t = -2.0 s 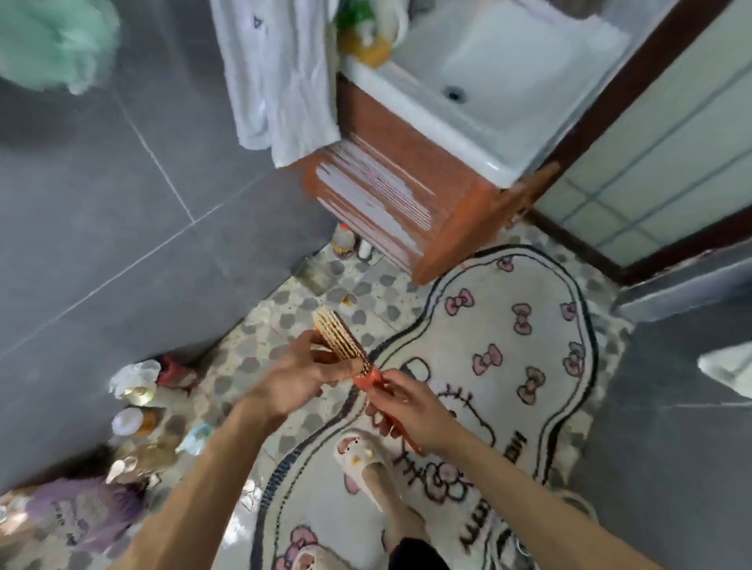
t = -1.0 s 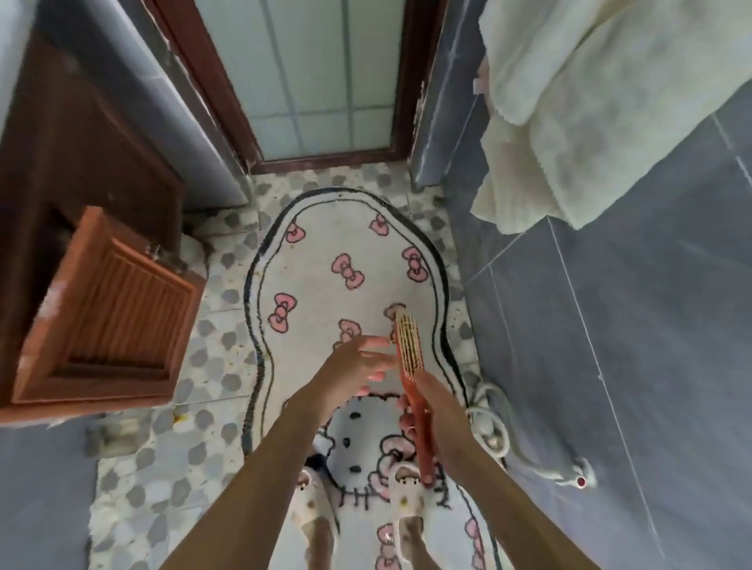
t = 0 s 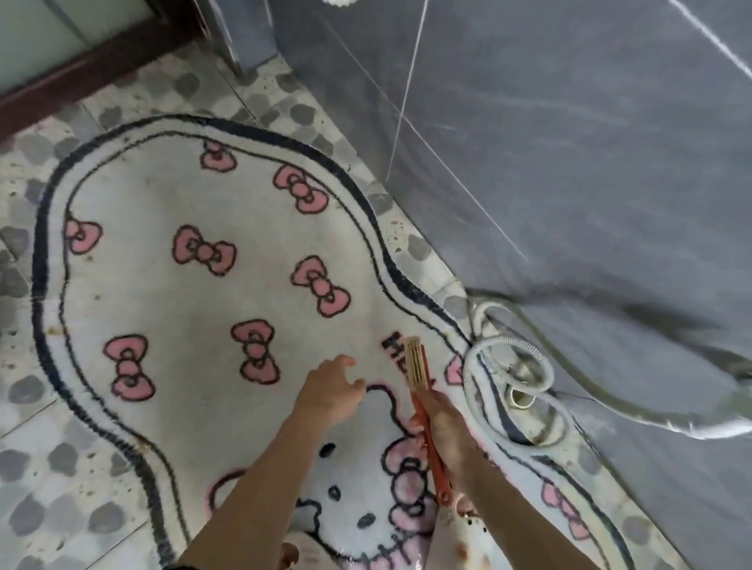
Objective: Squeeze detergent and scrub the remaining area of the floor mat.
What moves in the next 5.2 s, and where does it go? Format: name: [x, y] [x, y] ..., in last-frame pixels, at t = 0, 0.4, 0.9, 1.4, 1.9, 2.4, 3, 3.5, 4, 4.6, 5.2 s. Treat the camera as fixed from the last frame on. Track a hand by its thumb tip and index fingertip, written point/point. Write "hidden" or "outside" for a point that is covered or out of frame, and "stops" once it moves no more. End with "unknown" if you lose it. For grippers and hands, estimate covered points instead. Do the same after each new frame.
orange scrub brush: [425, 411] [443, 359] [441, 344] [448, 362] [451, 372] [453, 373] [432, 325] [428, 312] [433, 305] [441, 343] [466, 363]
left hand: [364, 376]/[353, 357] [390, 349]/[372, 310] [398, 352]/[367, 307] [400, 361]/[368, 308] stops
right hand: [415, 385]/[409, 407] [438, 370]/[451, 356] [443, 378]/[446, 340] [442, 395]/[447, 355] [448, 401]/[454, 361] [452, 403]/[458, 362] [433, 346]/[433, 311] [427, 335]/[427, 301] [430, 332]/[431, 297] [443, 381]/[440, 338] [473, 384]/[467, 349]

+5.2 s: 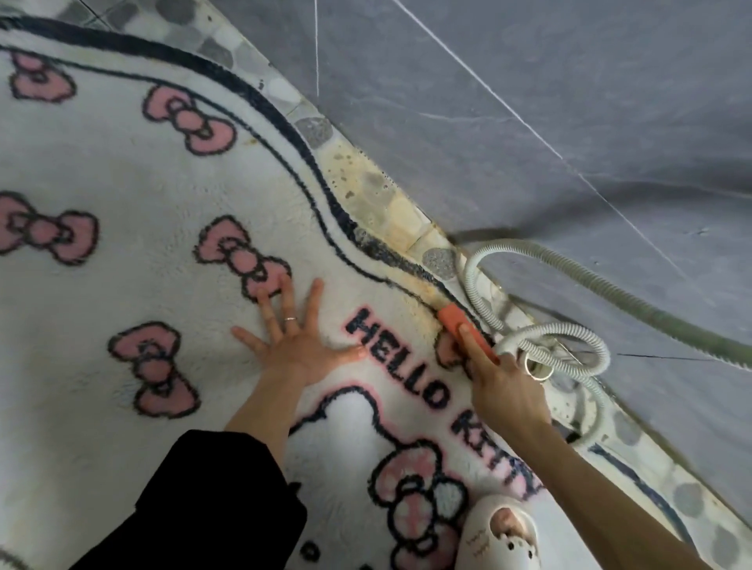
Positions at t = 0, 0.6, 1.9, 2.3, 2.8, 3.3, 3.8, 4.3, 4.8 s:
orange scrub brush: [468, 335] [389, 265] [488, 328] [447, 332] [450, 328] [435, 317] [387, 247] [397, 261] [413, 281]
left hand: [374, 348]/[315, 278] [373, 346]/[314, 278] [374, 350]/[316, 280] [358, 351]/[319, 280] [332, 341]/[281, 263] [337, 342]/[280, 264] [334, 340]/[277, 267] [332, 337]/[272, 259] [335, 336]/[274, 259]
right hand: [480, 362]/[467, 314] [396, 297]/[388, 252] [474, 354]/[501, 313] [445, 367]/[457, 318] [454, 353]/[465, 308] [433, 332]/[449, 300] [389, 264]/[400, 230] [392, 277]/[410, 245] [412, 295]/[429, 268]

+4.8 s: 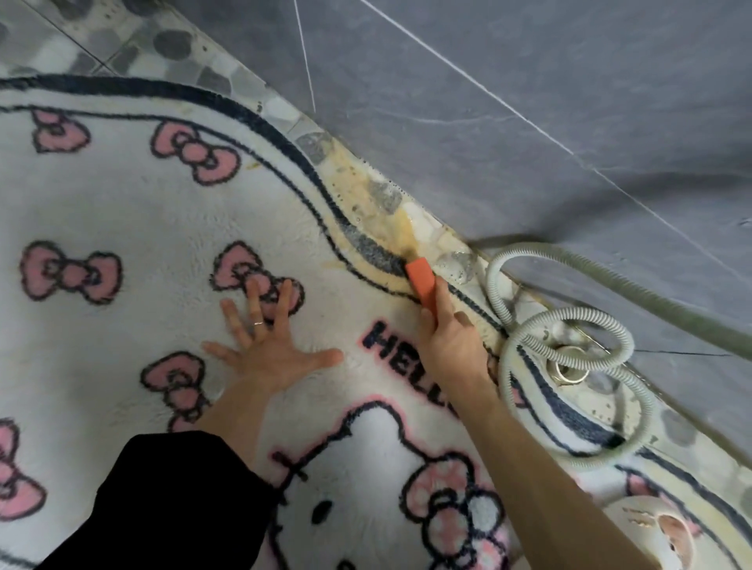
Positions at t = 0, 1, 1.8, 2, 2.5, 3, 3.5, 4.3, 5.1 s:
orange scrub brush: [428, 290] [451, 333] [350, 279] [465, 313] [449, 344] [430, 334] [377, 335] [325, 246] [306, 192]
left hand: [351, 354]/[286, 282] [345, 357]/[284, 284] [348, 343]/[287, 282] [346, 356]/[285, 283] [343, 349]/[278, 281] [342, 355]/[282, 283] [340, 355]/[280, 283] [240, 331]/[194, 300] [241, 333]/[192, 301]
right hand: [427, 305]/[443, 274] [446, 352]/[461, 316] [349, 295]/[363, 299] [457, 326]/[469, 342] [444, 361]/[462, 359] [427, 349]/[444, 351] [377, 346]/[393, 336] [324, 261]/[344, 257] [304, 197]/[329, 200]

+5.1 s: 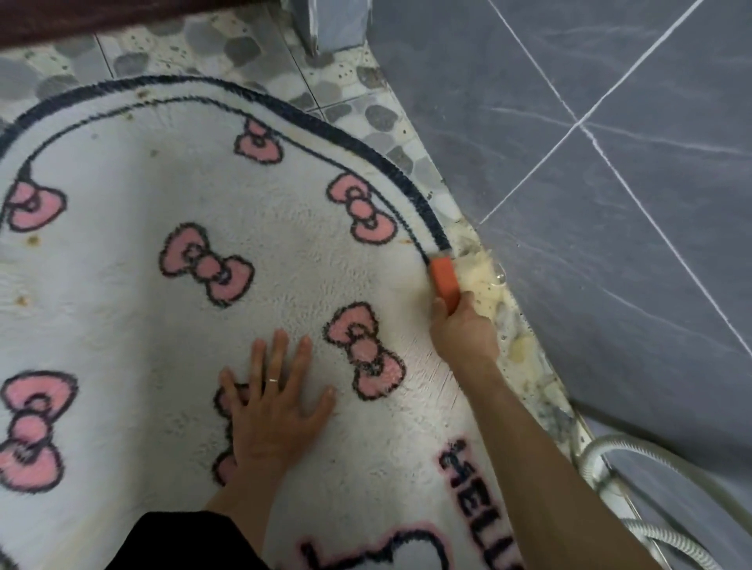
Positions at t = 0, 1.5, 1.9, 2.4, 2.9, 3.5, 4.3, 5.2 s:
orange scrub brush: [448, 289] [434, 310] [447, 401] [479, 422] [519, 440] [511, 509] [576, 565] [522, 445]
left hand: [327, 393]/[298, 340] [328, 392]/[300, 341] [327, 392]/[298, 345] [328, 386]/[301, 340] [432, 466]/[363, 381] [442, 500]/[370, 384] [440, 502]/[374, 386] [467, 484]/[373, 388]
right hand: [447, 295]/[463, 304] [429, 318]/[445, 323] [450, 405]/[466, 400] [482, 434]/[494, 434] [515, 457]/[525, 463] [513, 521]/[525, 522] outside [520, 465]/[529, 470]

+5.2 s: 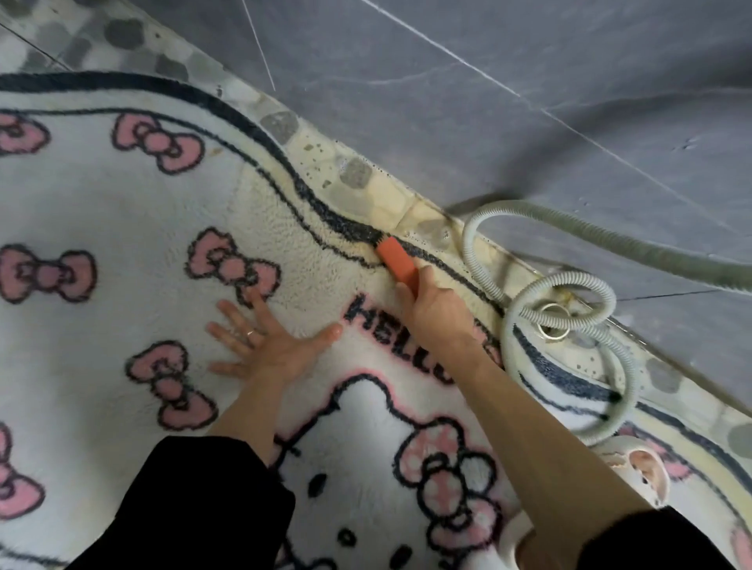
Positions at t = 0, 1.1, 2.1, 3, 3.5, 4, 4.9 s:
orange scrub brush: [403, 268] [438, 339] [404, 278] [415, 264] [393, 248] [423, 255] [418, 252]
right hand: [405, 284]/[421, 285] [429, 352]/[451, 353] [397, 287]/[419, 287] [406, 277]/[431, 291] [385, 260]/[411, 269] [417, 267]/[440, 278] [413, 266]/[436, 276]

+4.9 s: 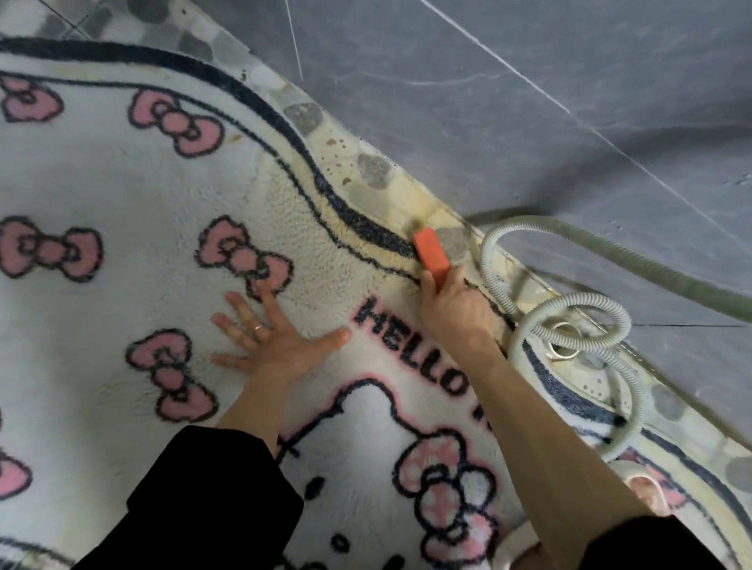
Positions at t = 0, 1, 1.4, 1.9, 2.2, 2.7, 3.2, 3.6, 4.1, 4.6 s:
orange scrub brush: [436, 260] [439, 310] [417, 275] [400, 264] [346, 242] [368, 247] [365, 254] [346, 255] [327, 215] [364, 261]
left hand: [361, 329]/[261, 287] [359, 329]/[259, 283] [357, 328]/[255, 281] [352, 323]/[250, 283] [351, 321]/[248, 283] [351, 322]/[249, 283] [280, 293]/[237, 258] [276, 293]/[230, 258] [275, 292]/[229, 258] [271, 290]/[224, 256]
right hand: [430, 274]/[451, 285] [435, 323]/[458, 327] [409, 283]/[434, 294] [393, 279]/[421, 280] [341, 258]/[371, 262] [360, 259]/[390, 265] [354, 264]/[382, 268] [334, 267]/[369, 267] [317, 224]/[354, 227] [347, 264]/[384, 274]

